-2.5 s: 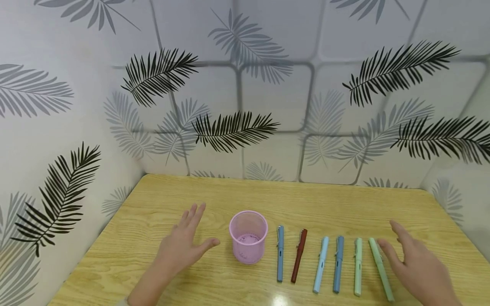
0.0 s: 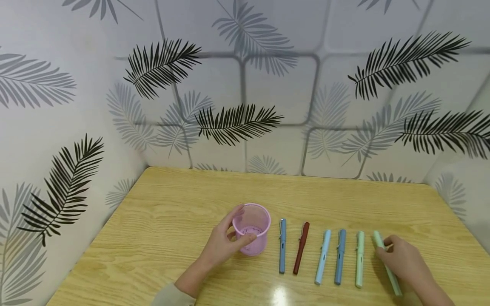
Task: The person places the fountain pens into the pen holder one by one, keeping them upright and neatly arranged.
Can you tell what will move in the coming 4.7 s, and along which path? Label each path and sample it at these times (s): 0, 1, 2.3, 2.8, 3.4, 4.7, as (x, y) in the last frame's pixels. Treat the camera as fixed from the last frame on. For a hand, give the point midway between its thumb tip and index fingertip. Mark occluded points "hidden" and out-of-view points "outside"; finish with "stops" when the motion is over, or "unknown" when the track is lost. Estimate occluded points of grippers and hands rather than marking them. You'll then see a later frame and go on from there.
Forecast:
light green fountain pen: (387, 264) (359, 238) (308, 219) (288, 209) (275, 196) (243, 231)
right hand: (371, 238) (351, 216) (306, 205) (289, 195) (277, 186) (278, 212)

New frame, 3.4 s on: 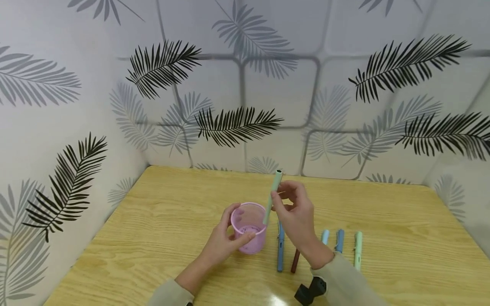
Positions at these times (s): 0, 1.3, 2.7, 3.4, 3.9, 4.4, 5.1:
light green fountain pen: (272, 197) (239, 231) stops
light green fountain pen: (358, 254) (358, 254) (358, 254) (358, 254) (358, 254) (358, 254) (345, 285)
right hand: (274, 188) (276, 213) (300, 231) (323, 235) (337, 235) (348, 239) (349, 244)

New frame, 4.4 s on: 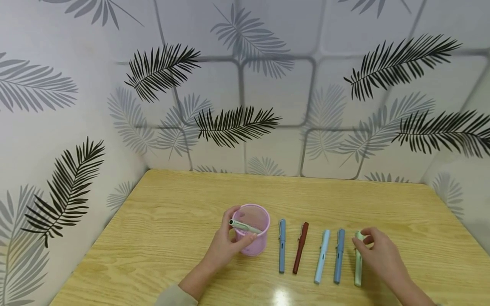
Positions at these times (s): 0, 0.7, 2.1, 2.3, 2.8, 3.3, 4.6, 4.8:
light green fountain pen: (358, 260) (360, 260) (367, 258) (366, 255) (362, 250) (356, 245) (320, 224) (315, 221)
right hand: (349, 229) (350, 233) (355, 231) (355, 229) (354, 224) (348, 218) (319, 206) (314, 205)

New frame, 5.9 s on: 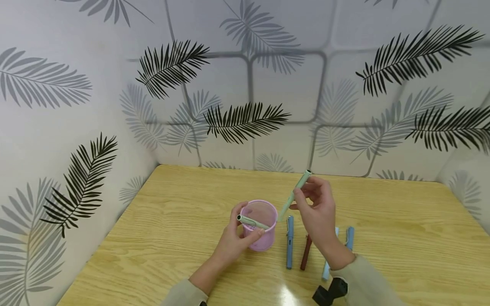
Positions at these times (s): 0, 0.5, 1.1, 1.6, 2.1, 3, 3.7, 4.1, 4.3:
light green fountain pen: (294, 196) (282, 203) (273, 215) stops
steel blue fountain pen: (349, 241) (349, 241) (349, 241) (349, 241) (349, 241) (349, 241) (349, 241) (349, 254) (349, 254)
right hand: (296, 182) (285, 189) (277, 205) (283, 210) (295, 214) (320, 211) (343, 220) (344, 228) (343, 229)

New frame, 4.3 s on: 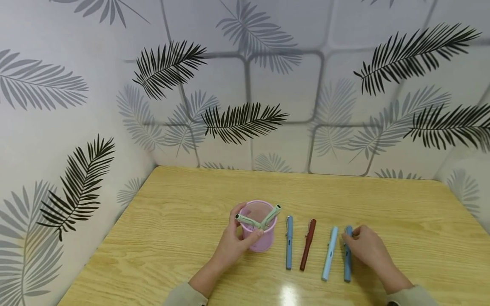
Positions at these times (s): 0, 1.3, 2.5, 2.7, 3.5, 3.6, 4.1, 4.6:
steel blue fountain pen: (348, 254) (353, 252) (338, 231) (334, 227) (303, 211) (301, 208) (288, 204) (279, 209)
right hand: (342, 228) (342, 224) (334, 209) (330, 206) (306, 195) (304, 194) (293, 190) (285, 194)

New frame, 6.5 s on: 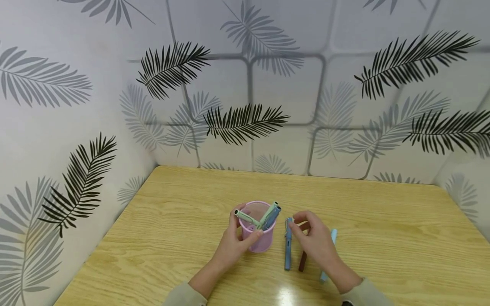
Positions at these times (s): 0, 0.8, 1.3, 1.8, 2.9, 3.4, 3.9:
pale sky blue fountain pen: (333, 239) (333, 239) (333, 239) (328, 256) (332, 257) (331, 256) (329, 250)
right hand: (289, 216) (304, 219) (318, 224) (324, 231) (325, 236) (323, 233) (323, 227)

